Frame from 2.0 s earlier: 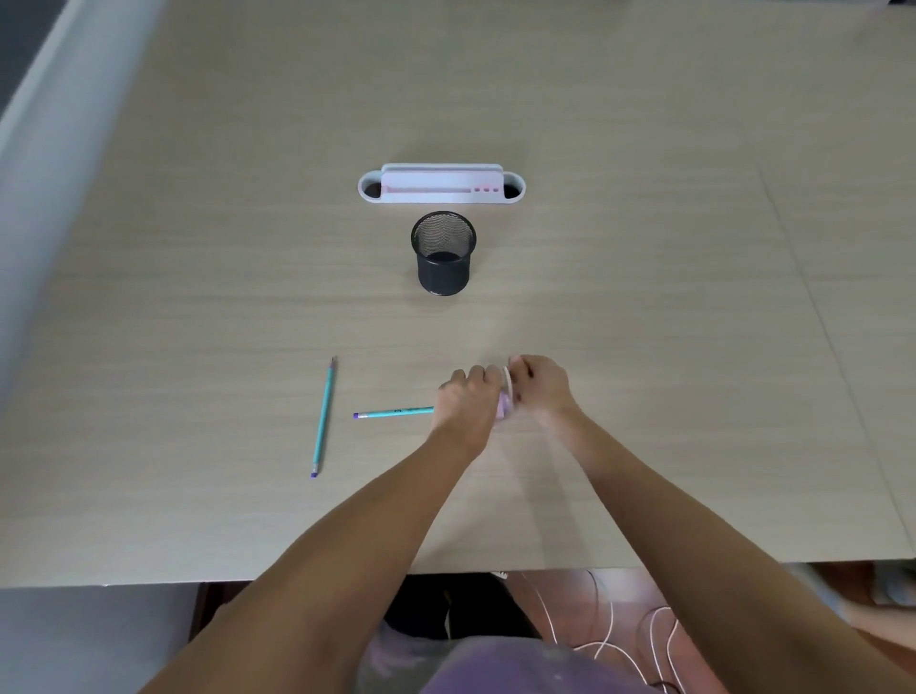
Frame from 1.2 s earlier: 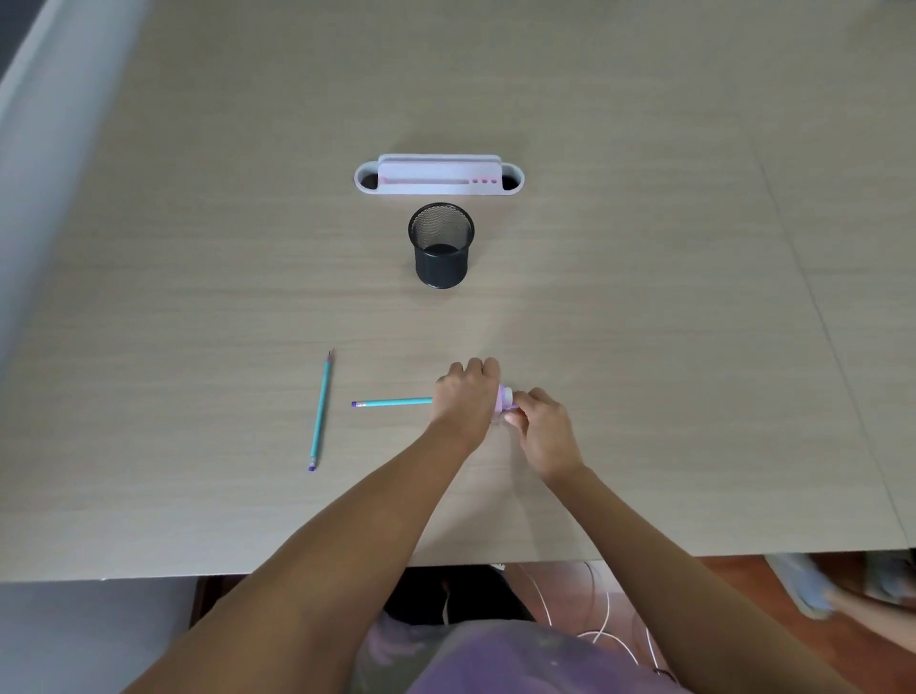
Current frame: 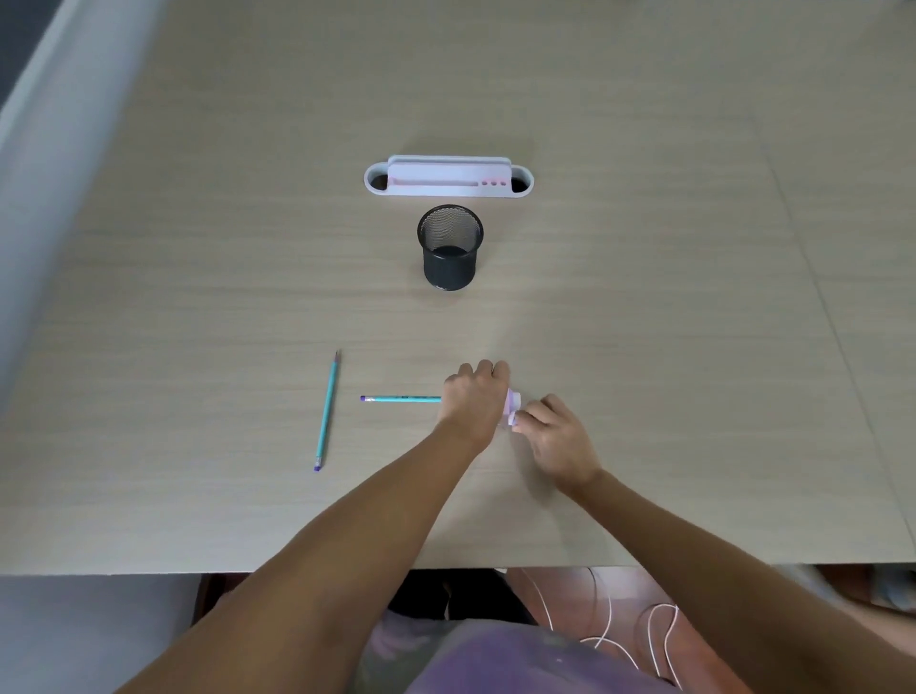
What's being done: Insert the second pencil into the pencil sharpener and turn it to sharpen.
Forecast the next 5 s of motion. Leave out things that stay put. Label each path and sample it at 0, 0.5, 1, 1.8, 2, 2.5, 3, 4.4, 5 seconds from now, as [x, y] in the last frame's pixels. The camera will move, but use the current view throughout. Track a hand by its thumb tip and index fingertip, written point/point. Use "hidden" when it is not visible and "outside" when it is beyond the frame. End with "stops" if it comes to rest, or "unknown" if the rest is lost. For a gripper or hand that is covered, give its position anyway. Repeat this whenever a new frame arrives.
right hand: [530, 417]/[526, 434] [535, 366]/[528, 375] [530, 440]/[524, 444] [531, 434]/[522, 442] [538, 399]/[532, 414] [534, 416]/[528, 421] [525, 414]/[522, 420] [543, 393]/[546, 420] [544, 430]/[520, 428]

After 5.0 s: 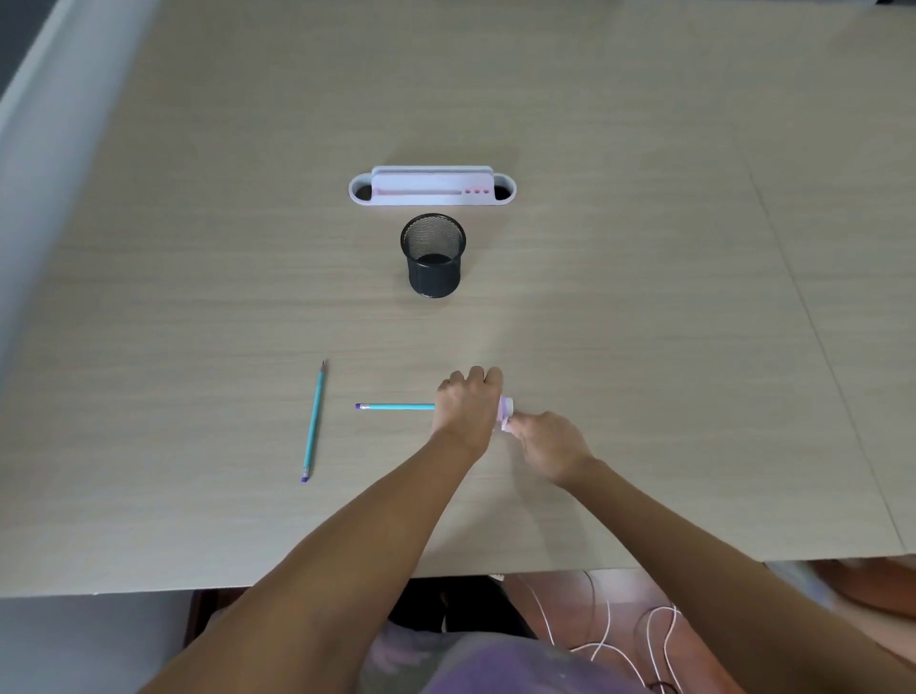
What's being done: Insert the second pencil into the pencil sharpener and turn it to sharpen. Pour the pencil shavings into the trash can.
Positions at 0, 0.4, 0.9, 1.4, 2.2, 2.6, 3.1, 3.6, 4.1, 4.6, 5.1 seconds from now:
teal pencil with purple eraser: [409, 406] [409, 404] [408, 406] [410, 409] [423, 426] [364, 430] [391, 427] [331, 438] [324, 393] [327, 393] [318, 427]
purple hand-crank pencil sharpener: [502, 409] [503, 410] [504, 405] [504, 409] [474, 413] stops
left hand: [467, 424]/[480, 389] [469, 423]/[481, 389] [470, 421]/[482, 390] [469, 421]/[482, 389] [434, 417]/[439, 396] [441, 405]/[437, 425] [445, 407]/[432, 421] [409, 427]/[374, 429] [326, 411]/[333, 402] [338, 403]/[325, 398] [463, 455]/[456, 398]
right hand: [531, 435]/[507, 434] [523, 440]/[535, 463] [521, 373]/[527, 403] [520, 411]/[522, 427] [486, 431]/[468, 388] [485, 427]/[478, 393] [488, 426]/[479, 394] [480, 428]/[478, 396] [482, 426]/[478, 395] [482, 427]/[477, 394] [493, 423]/[482, 395]

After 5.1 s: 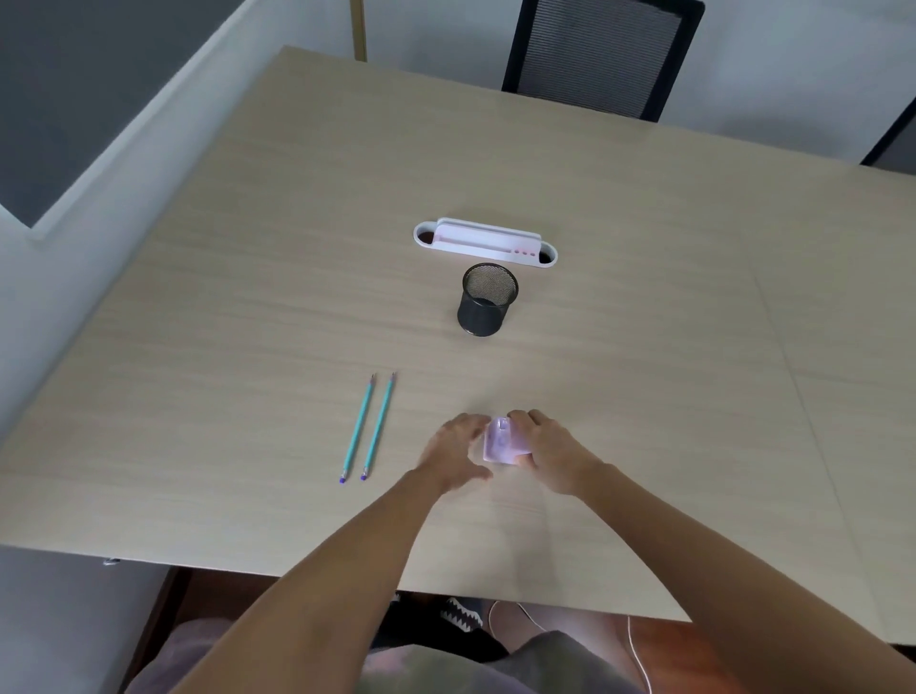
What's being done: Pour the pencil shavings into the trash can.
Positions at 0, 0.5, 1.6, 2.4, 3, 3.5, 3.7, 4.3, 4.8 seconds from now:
translucent pink shavings drawer: [488, 445] [473, 440] [245, 580] outside outside outside outside outside outside
left hand: [492, 480]/[490, 427] [474, 465]/[475, 433] [277, 598]/[231, 570] outside outside outside outside outside outside
right hand: [526, 453]/[517, 426] [526, 455]/[518, 426] [349, 465]/[325, 453] [153, 614]/[107, 560] [166, 615]/[109, 564] stops

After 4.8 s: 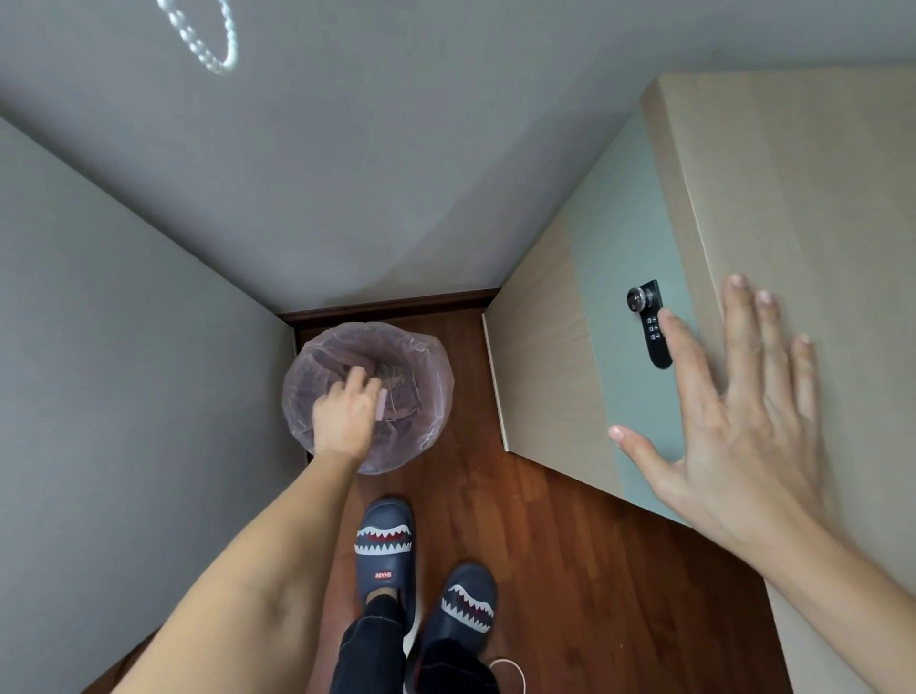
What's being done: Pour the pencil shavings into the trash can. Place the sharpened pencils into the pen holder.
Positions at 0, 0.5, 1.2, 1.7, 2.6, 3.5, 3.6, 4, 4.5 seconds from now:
translucent pink shavings drawer: [379, 403] [363, 336] outside outside outside hidden hidden hidden hidden
left hand: [360, 411]/[361, 391] [373, 380]/[359, 331] outside outside outside outside outside outside outside
right hand: [623, 426]/[678, 313] [640, 416]/[705, 302] outside outside outside outside outside outside outside

